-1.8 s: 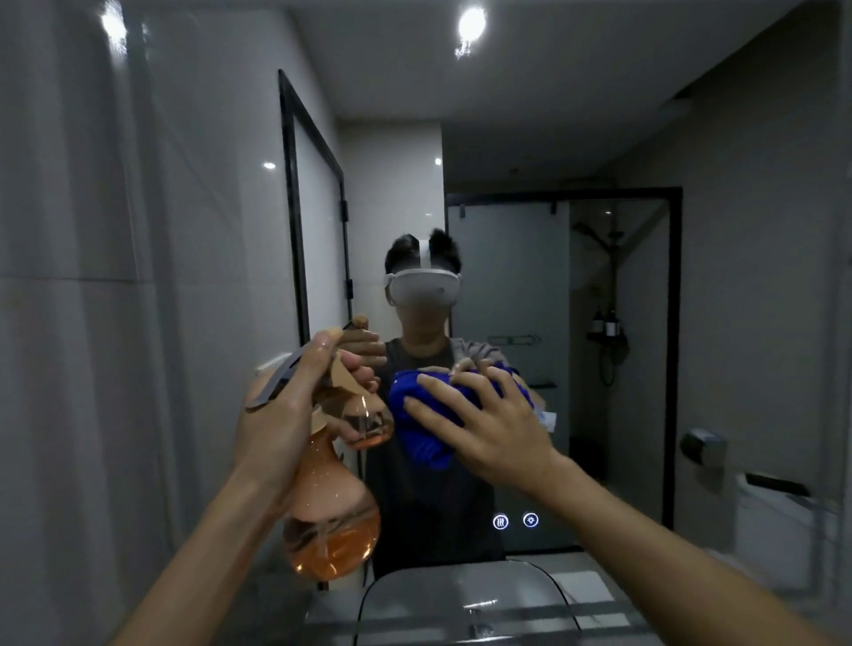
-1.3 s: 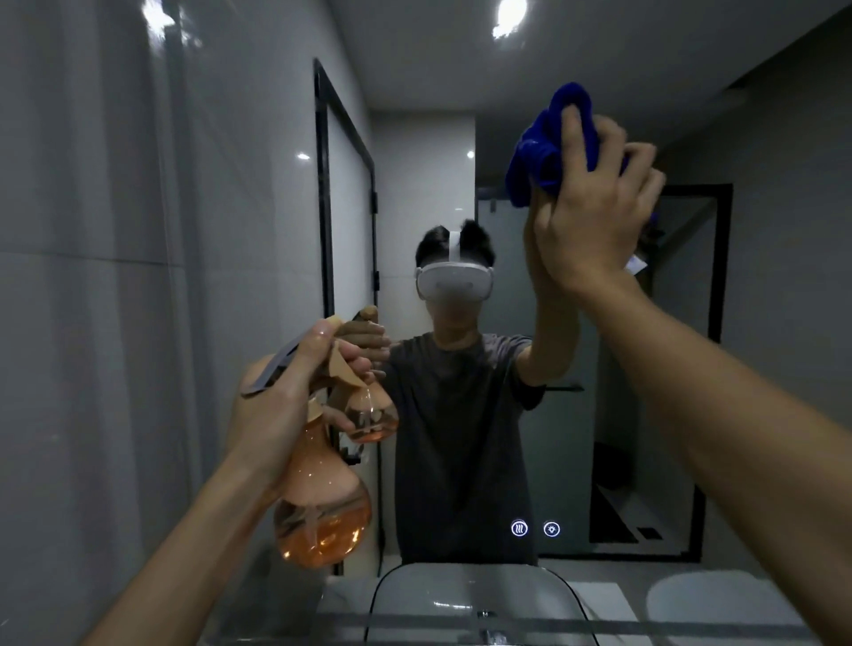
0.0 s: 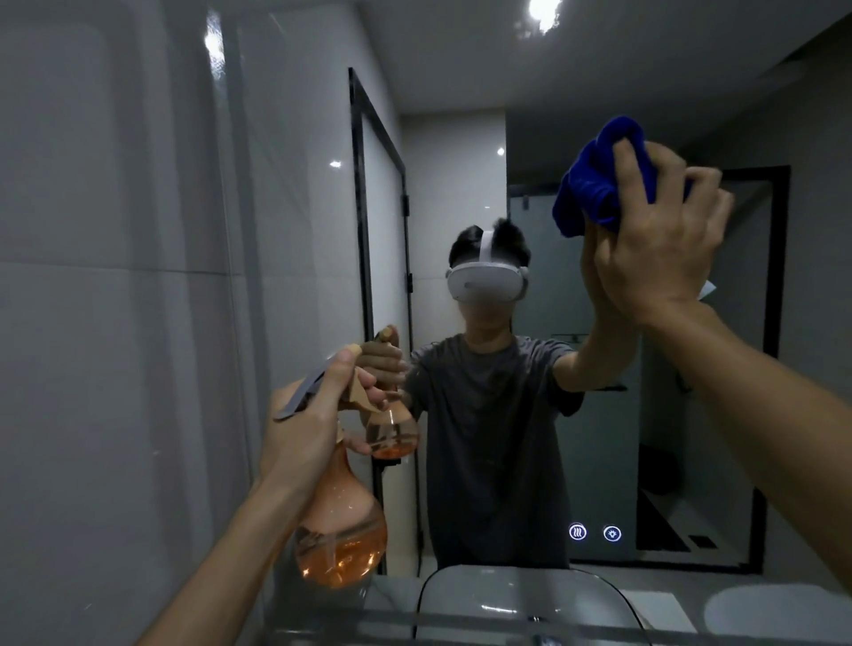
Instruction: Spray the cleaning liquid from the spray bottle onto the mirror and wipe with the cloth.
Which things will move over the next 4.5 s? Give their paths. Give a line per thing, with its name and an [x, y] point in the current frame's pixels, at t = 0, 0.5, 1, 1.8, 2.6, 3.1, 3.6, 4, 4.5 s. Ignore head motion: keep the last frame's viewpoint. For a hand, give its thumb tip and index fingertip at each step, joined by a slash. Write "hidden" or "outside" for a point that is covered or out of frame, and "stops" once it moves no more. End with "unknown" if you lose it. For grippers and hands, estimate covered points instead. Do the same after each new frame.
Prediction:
orange spray bottle: [335, 486] [287, 489] [252, 497] [193, 538] [129, 590] [104, 596] [148, 565] [190, 577] [374, 576]
blue cloth: [612, 176] [546, 183] [397, 425] [369, 434] [397, 257] [277, 465] [300, 213] [316, 454] [632, 291]
left hand: [349, 356]/[374, 380] [288, 350]/[319, 375] [255, 356]/[290, 377] [209, 388]/[244, 410] [147, 426]/[197, 439] [108, 431]/[174, 440] [151, 412]/[202, 429] [194, 423]/[241, 431] [383, 411]/[410, 430]
right hand: [605, 209]/[632, 139] [534, 221]/[563, 147] [409, 439]/[366, 399] [384, 437]/[342, 409] [402, 273]/[390, 212] [290, 489]/[242, 445] [308, 245]/[286, 181] [325, 466]/[282, 435] [629, 328]/[636, 256]

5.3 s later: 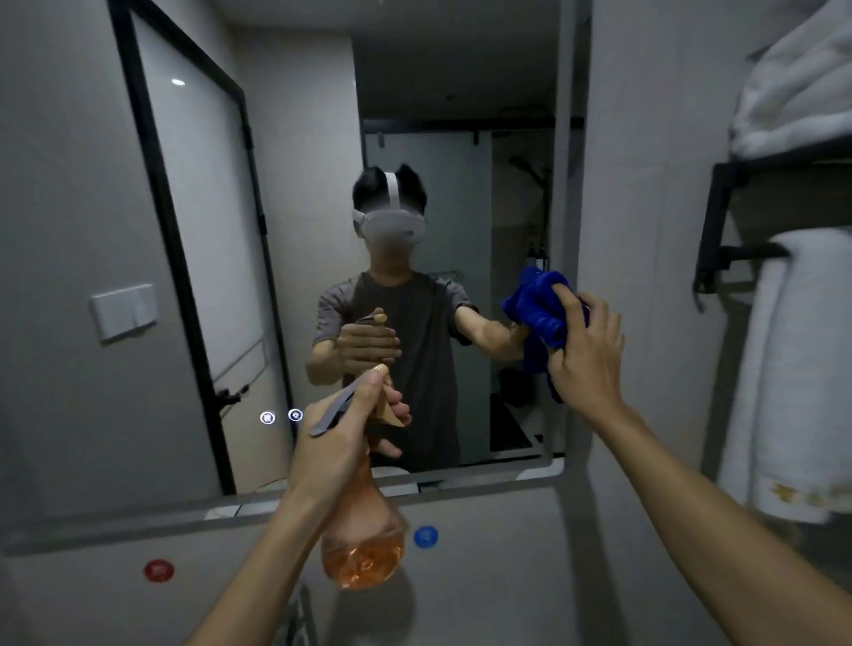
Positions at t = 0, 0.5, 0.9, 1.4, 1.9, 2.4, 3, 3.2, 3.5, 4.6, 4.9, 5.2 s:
orange spray bottle: [359, 499] [423, 546] [416, 524] [412, 513] [408, 517] [370, 508] [339, 514] [338, 521] [296, 552] [157, 539] [155, 532] [161, 530]
blue cloth: [551, 312] [554, 339] [475, 462] [566, 310] [518, 438] [445, 452] [469, 285] [417, 449] [419, 464] [325, 518] [391, 320] [330, 468]
left hand: [376, 379]/[396, 394] [437, 434]/[450, 456] [425, 423]/[440, 437] [422, 412]/[439, 432] [420, 416]/[433, 430] [372, 408]/[395, 427] [344, 409]/[366, 429] [344, 416]/[364, 434] [314, 440]/[335, 460] [182, 432]/[214, 446] [175, 425]/[207, 443] [178, 423]/[210, 439]
right hand: [563, 349]/[559, 288] [548, 361]/[566, 315] [477, 473]/[462, 435] [568, 327]/[576, 287] [517, 450]/[502, 410] [447, 464]/[426, 428] [464, 305]/[472, 256] [418, 459]/[393, 428] [422, 483]/[391, 442] [328, 529]/[293, 504] [389, 329]/[393, 292] [337, 466]/[309, 440]

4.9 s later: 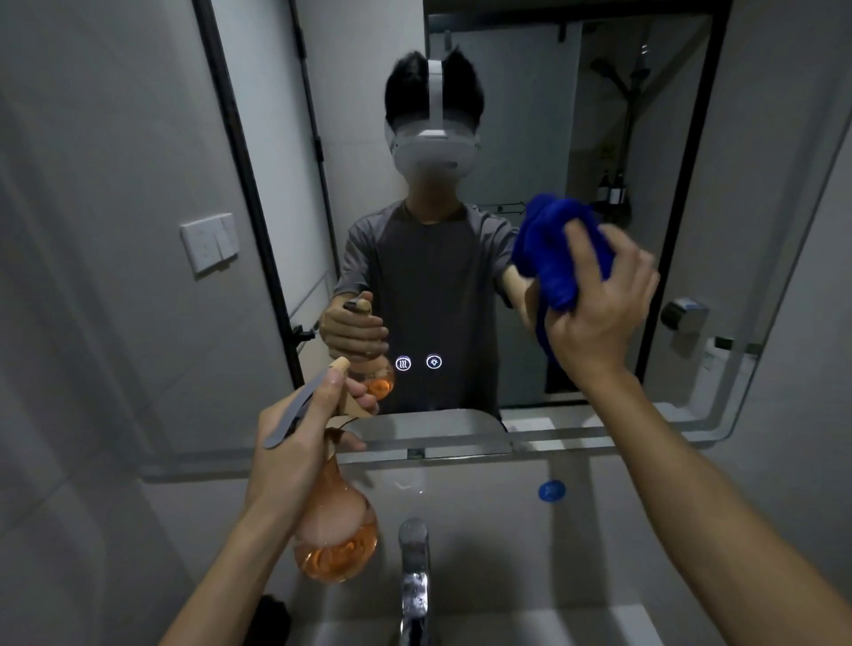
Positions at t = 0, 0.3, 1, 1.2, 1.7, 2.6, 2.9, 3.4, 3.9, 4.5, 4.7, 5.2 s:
orange spray bottle: [332, 493] [335, 491] [292, 537] [288, 522] [237, 523] [305, 509] [315, 510] [234, 551] [160, 579] [114, 547] [100, 554] [103, 526]
blue cloth: [566, 253] [472, 422] [531, 181] [433, 229] [369, 400] [488, 425] [521, 399] [349, 468] [329, 412] [257, 438] [274, 482] [281, 191]
left hand: [336, 375]/[365, 395] [337, 372]/[366, 391] [327, 400]/[350, 426] [295, 400]/[326, 421] [238, 402]/[277, 415] [300, 399]/[336, 415] [316, 404]/[348, 419] [245, 434]/[278, 450] [177, 453]/[210, 466] [114, 435]/[162, 426] [110, 441]/[153, 445] [101, 412]/[150, 421]
right hand: [555, 265]/[578, 216] [473, 419]/[452, 392] [525, 214]/[537, 136] [443, 273]/[430, 187] [372, 409]/[341, 371] [496, 429]/[484, 394] [509, 411]/[538, 371] [346, 493]/[321, 440] [337, 414]/[303, 378] [267, 433]/[225, 412] [285, 486]/[237, 466] [283, 196]/[269, 140]

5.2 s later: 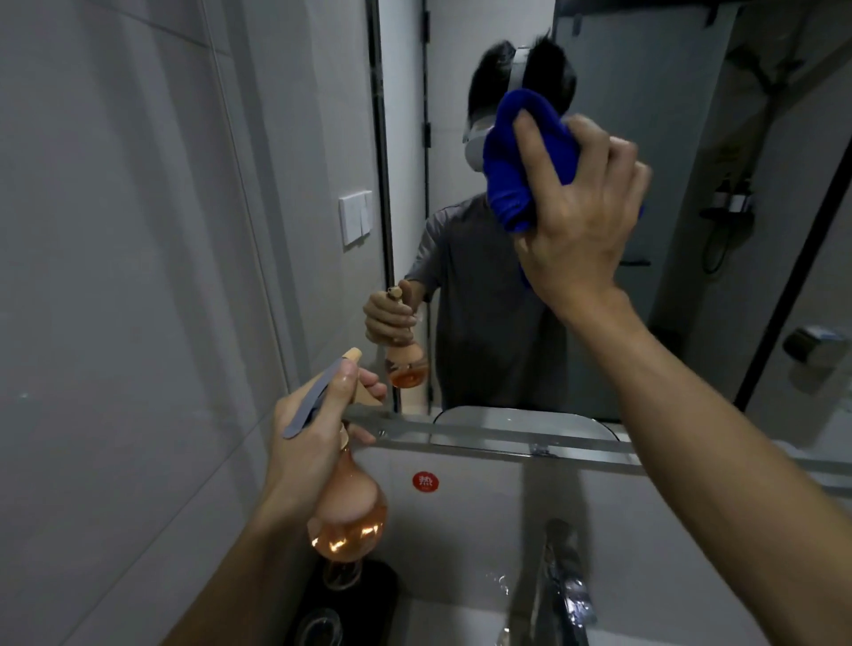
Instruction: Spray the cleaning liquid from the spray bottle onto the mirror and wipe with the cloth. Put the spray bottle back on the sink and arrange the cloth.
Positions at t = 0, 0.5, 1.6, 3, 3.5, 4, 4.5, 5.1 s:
orange spray bottle: [345, 477] [317, 509] [231, 524] [258, 505] [316, 496] [273, 627] outside outside
blue cloth: [535, 162] [428, 448] [341, 196] [382, 430] [429, 347] [419, 548] outside outside
left hand: [347, 367]/[375, 382] [320, 393]/[345, 401] [234, 401]/[263, 406] [245, 388]/[278, 382] [315, 376]/[349, 377] [296, 492]/[308, 465] outside outside
right hand: [535, 168]/[540, 106] [433, 451]/[398, 425] [353, 213]/[332, 144] [384, 420]/[353, 412] [432, 343]/[401, 313] [407, 521]/[412, 463] outside/[360, 642] outside

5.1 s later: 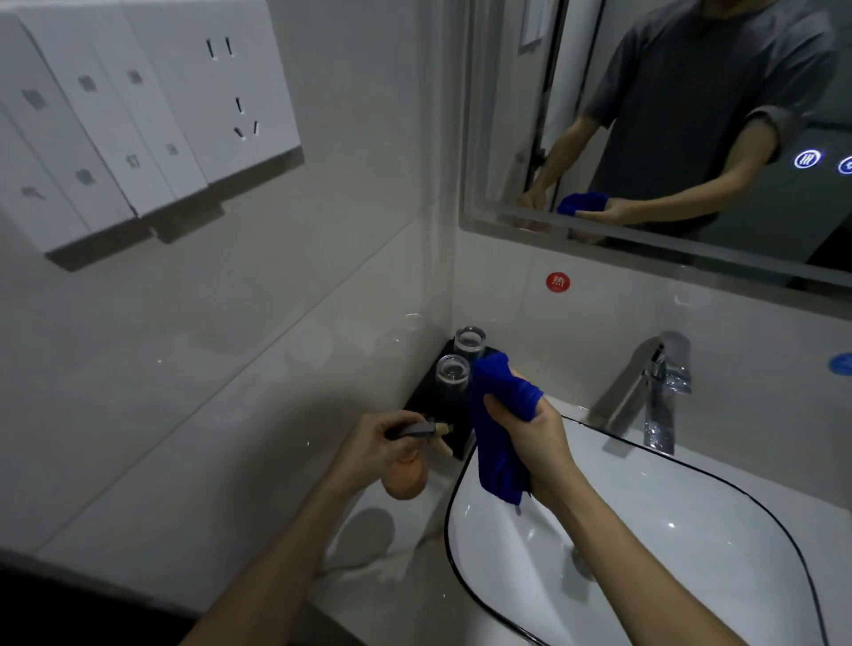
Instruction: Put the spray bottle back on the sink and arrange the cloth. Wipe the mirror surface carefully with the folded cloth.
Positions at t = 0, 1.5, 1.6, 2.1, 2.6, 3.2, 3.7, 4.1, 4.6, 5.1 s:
orange spray bottle: [405, 462] [419, 478] [419, 478] [419, 478] [419, 478] [419, 478] hidden hidden hidden hidden
blue cloth: [501, 424] [625, 453] [667, 467] outside outside outside outside hidden hidden hidden
left hand: [423, 440]/[430, 427] [580, 405]/[602, 404] [627, 405]/[670, 420] [839, 501]/[834, 484] outside [851, 529]/outside outside unknown
right hand: [486, 401]/[497, 370] [608, 426]/[623, 387] [657, 442]/[672, 398] outside outside outside outside unknown

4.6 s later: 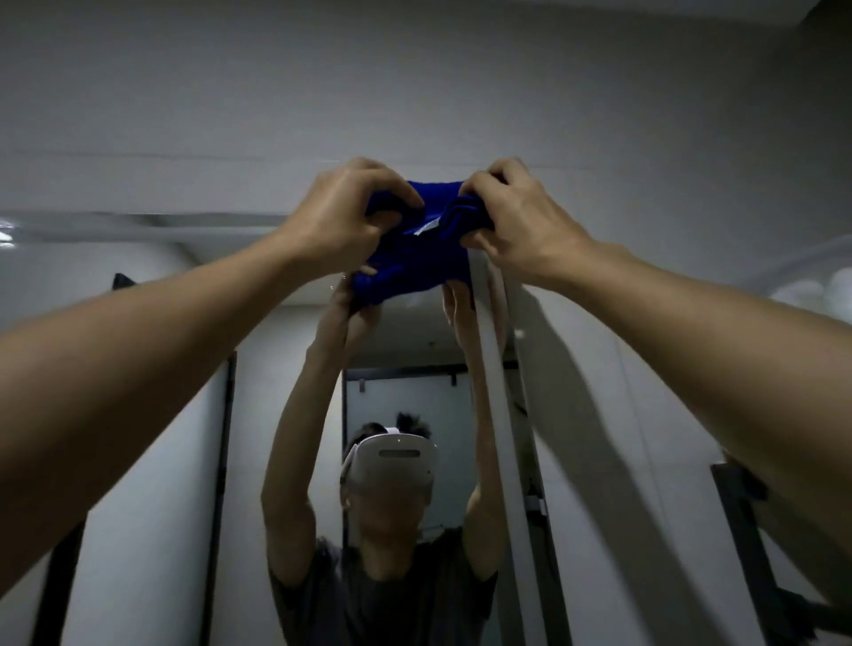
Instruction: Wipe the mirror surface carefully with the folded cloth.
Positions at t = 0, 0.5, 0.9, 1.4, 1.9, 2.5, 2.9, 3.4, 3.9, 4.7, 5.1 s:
blue cloth: [426, 224] [442, 217] [444, 220] [467, 331] [500, 562] outside outside outside outside [349, 281] [334, 207]
left hand: [391, 211]/[415, 197] [417, 237]/[421, 198] [424, 238]/[427, 181] [432, 366]/[441, 305] [441, 619]/[463, 541] outside outside unknown
right hand: [466, 234]/[463, 196] [481, 231]/[464, 189] [475, 244]/[465, 209] [514, 352]/[502, 313] [573, 591]/[539, 532] outside outside outside outside [401, 292]/[376, 249] [389, 227]/[373, 184]

